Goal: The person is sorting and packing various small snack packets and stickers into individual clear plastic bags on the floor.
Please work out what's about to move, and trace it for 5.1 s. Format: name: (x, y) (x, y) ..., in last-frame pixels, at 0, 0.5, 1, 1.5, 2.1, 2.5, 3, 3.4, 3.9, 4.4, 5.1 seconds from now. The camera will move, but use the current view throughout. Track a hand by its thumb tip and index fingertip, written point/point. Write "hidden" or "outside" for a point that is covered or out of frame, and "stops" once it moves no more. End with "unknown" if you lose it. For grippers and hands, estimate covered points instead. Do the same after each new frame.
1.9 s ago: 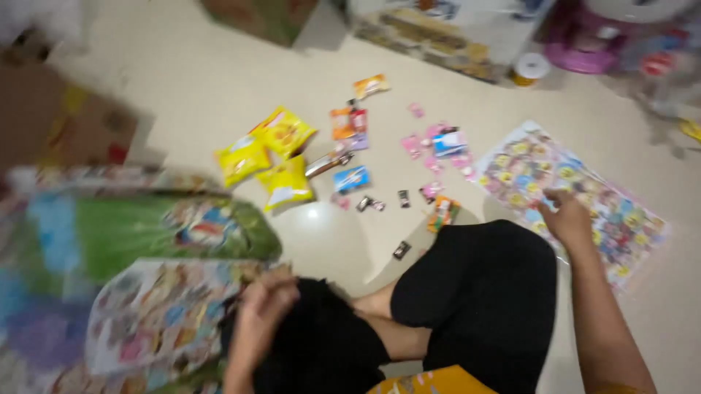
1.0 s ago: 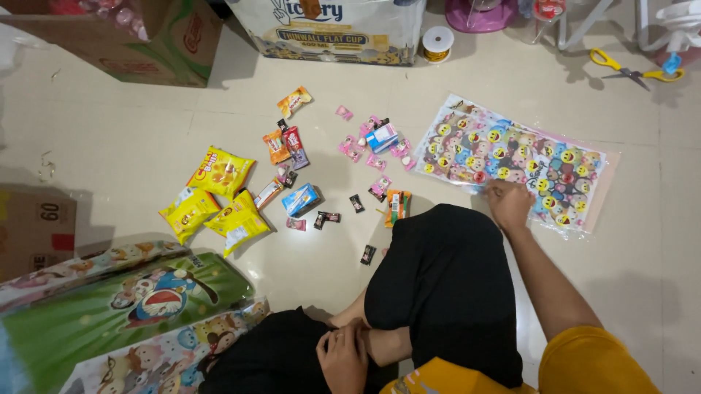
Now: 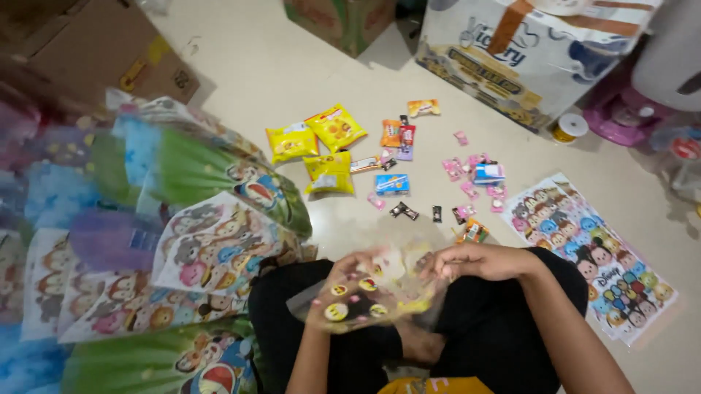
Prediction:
clear emoji-print plastic bag: (370, 291) (392, 231) (375, 185) (369, 224) (372, 232) (372, 223) (365, 220) (363, 225) (362, 210) (361, 190) (352, 192)
left hand: (364, 286)/(370, 272) (367, 247)/(356, 245) (345, 221)/(338, 221) (346, 232)/(342, 230) (349, 254)/(343, 247) (356, 224)/(346, 217) (358, 246)/(352, 225) (343, 258)/(341, 257) (343, 254)/(349, 249) (345, 250)/(349, 224) (346, 250)/(341, 217)
right hand: (438, 273)/(435, 283) (432, 232)/(426, 213) (412, 216)/(419, 213) (399, 228)/(406, 218) (407, 246)/(410, 243) (401, 237)/(408, 228) (390, 247)/(394, 231) (385, 279)/(375, 248) (400, 249)/(379, 222) (401, 196)/(401, 173) (402, 207)/(392, 167)

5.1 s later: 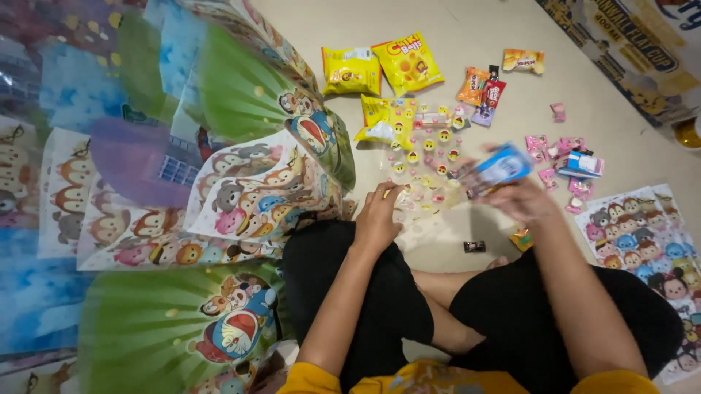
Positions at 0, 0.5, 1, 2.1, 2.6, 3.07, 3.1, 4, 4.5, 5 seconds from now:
clear emoji-print plastic bag: (425, 164) (406, 165) (396, 163) (406, 161) (407, 159) (401, 161) (401, 160) (402, 153) (393, 157) (397, 157)
blue milk carton: (498, 170) (407, 207) stops
long orange wafer bar: (433, 119) (433, 119) (433, 119) (433, 121) (489, 119) (401, 195) (399, 195) (408, 188) (408, 188) hidden
orange snack packet: (473, 86) (473, 86) (473, 86) (473, 86) (473, 86) (473, 86) (473, 86) (476, 82) (429, 144) (398, 192)
left hand: (400, 229)/(402, 190) (391, 225)/(400, 198) (385, 220)/(393, 195) (385, 202)/(393, 181) (387, 199)/(391, 184) (379, 203)/(386, 184) (379, 203)/(386, 184) (385, 204)/(401, 194) (382, 198)/(391, 187) (379, 203)/(386, 183)
right hand: (484, 199)/(484, 145) (422, 220)/(415, 196) (422, 205)/(414, 189) (430, 137)/(434, 102) (487, 123)/(489, 121) (412, 196)/(412, 192) (414, 194)/(412, 193) (469, 91)/(494, 72) (431, 157)/(450, 141) (411, 188)/(410, 189)

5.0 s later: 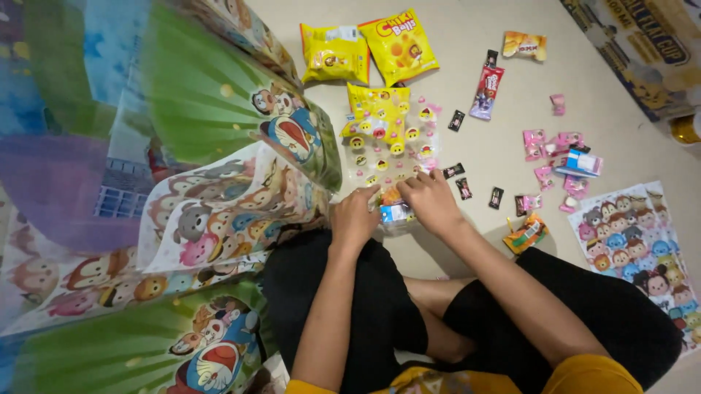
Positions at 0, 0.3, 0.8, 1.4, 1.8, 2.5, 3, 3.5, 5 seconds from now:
clear emoji-print plastic bag: (392, 159) (392, 167) (401, 165) (400, 162) (394, 162) (406, 161) (401, 160) (396, 157) (396, 164)
red and purple cookie packet: (486, 92) (486, 92) (489, 93) (427, 178) (396, 208) stops
yellow Chiki Balls bag: (399, 47) (399, 47) (399, 47) (399, 47) (399, 47) (399, 47) (399, 47) (399, 47) (408, 35)
small pink and black wrapped candies: (528, 204) (528, 204) (528, 204) (528, 204) (528, 204) (524, 199) (486, 197) (394, 212) hidden
left hand: (374, 212)/(380, 188) (371, 212)/(381, 190) (380, 210)/(387, 188) (380, 212)/(387, 191) (378, 217)/(383, 192) (386, 219)/(387, 195) (383, 214)/(386, 193) (377, 215)/(381, 193) (375, 217)/(389, 194)
right hand: (407, 192)/(406, 193) (421, 165)/(412, 160) (477, 106)/(508, 91) (417, 186)/(422, 174) (410, 203)/(405, 203) (508, 211)/(519, 194) (482, 196)/(491, 188) (395, 222)/(385, 203) (404, 48)/(409, 37)

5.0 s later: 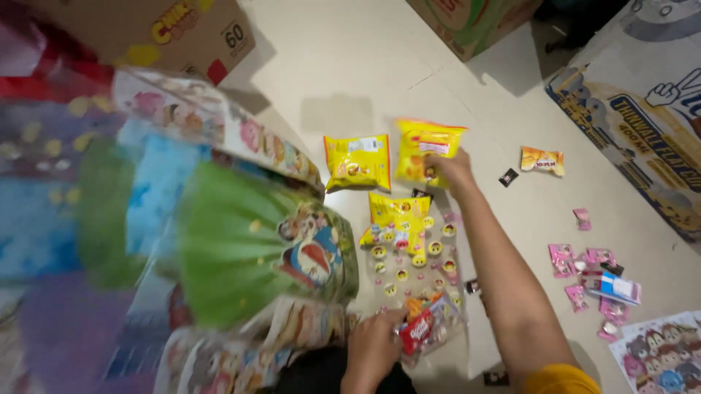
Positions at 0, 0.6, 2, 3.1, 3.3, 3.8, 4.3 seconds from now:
clear emoji-print plastic bag: (416, 279) (411, 273) (453, 326) (314, 323) (319, 334) (314, 331) (314, 331)
yellow Chiki Balls bag: (428, 152) (422, 307) (485, 350) (357, 343) (368, 361) (353, 324) (353, 324)
Disney Tsum Tsum plastic bag: (668, 361) (668, 361) (668, 361) (668, 361) (668, 361) (668, 361) outside
left hand: (393, 340)/(408, 312) (395, 340)/(386, 312) outside/(455, 373) outside outside outside (390, 393)/(385, 361)
right hand: (425, 164)/(430, 153) (434, 333)/(440, 304) outside/(563, 327) (511, 351)/(490, 322) (639, 364)/(630, 338) outside/(640, 389) outside

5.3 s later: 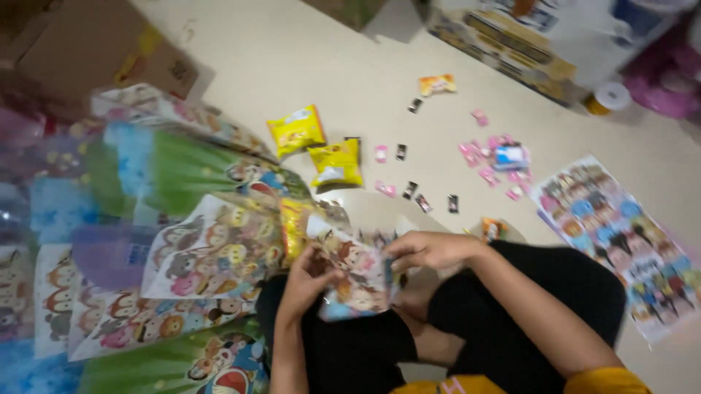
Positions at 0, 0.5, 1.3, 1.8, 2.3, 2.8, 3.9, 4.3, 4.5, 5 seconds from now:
yellow Chiki Balls bag: (336, 164) (327, 159) (459, 177) stops
yellow Chiki Balls bag: (296, 130) (296, 130) (423, 127) (427, 132) stops
Disney Tsum Tsum plastic bag: (359, 268) (339, 252) (347, 226) (351, 242) (400, 272) (409, 296) (380, 213) (373, 201) (375, 194) (379, 198)
left hand: (345, 278)/(330, 251) (336, 284)/(340, 260) (321, 261)/(325, 249) (317, 260)/(309, 237) (372, 295)/(371, 265) (381, 329)/(364, 293) (363, 227)/(361, 223) (361, 248)/(361, 244) (351, 250)/(357, 242) (365, 239)/(361, 232)
right hand: (391, 268)/(387, 275) (301, 175)/(301, 157) (409, 145)/(413, 129) (430, 250)/(433, 249) (435, 259)/(426, 270) (425, 293)/(426, 288) (409, 209)/(419, 200) (427, 240)/(417, 232) (424, 234)/(418, 230) (412, 232)/(418, 226)

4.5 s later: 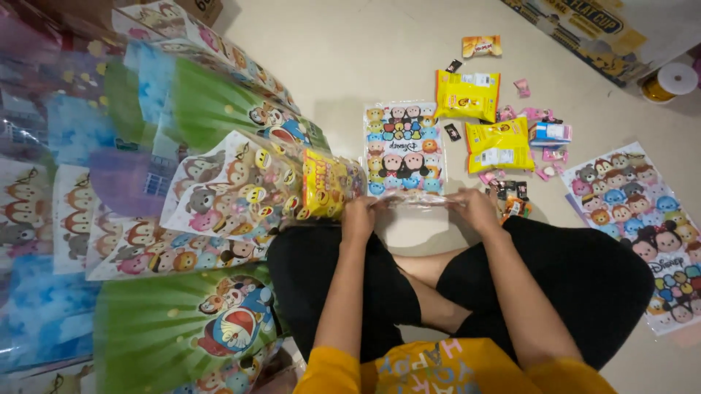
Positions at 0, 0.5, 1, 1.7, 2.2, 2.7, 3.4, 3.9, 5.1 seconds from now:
Disney Tsum Tsum plastic bag: (405, 155) (409, 160) (408, 155) (404, 154) (406, 146) (399, 150) (394, 150) (394, 154) (397, 143)
blue and pink milk carton: (551, 134) (551, 134) (551, 134) (542, 134) (571, 122) (398, 193) (405, 197) stops
orange and green snack packet: (514, 207) (514, 207) (514, 207) (514, 207) (514, 207) (514, 207) (506, 216) hidden (404, 183)
left hand: (371, 211)/(379, 203) (387, 202)/(383, 195) (405, 205)/(404, 202) (384, 206)/(388, 191) (387, 201)/(392, 181) (385, 209)/(390, 187) (390, 209)/(391, 179) (391, 205)/(391, 180) (388, 199)/(393, 176)
right hand: (449, 204)/(443, 199) (438, 200)/(444, 195) (433, 205)/(440, 197) (539, 147)/(543, 127) (570, 135)/(587, 120) (415, 202)/(405, 184) (507, 205)/(527, 187) (514, 208)/(544, 186) (419, 177)/(410, 172)

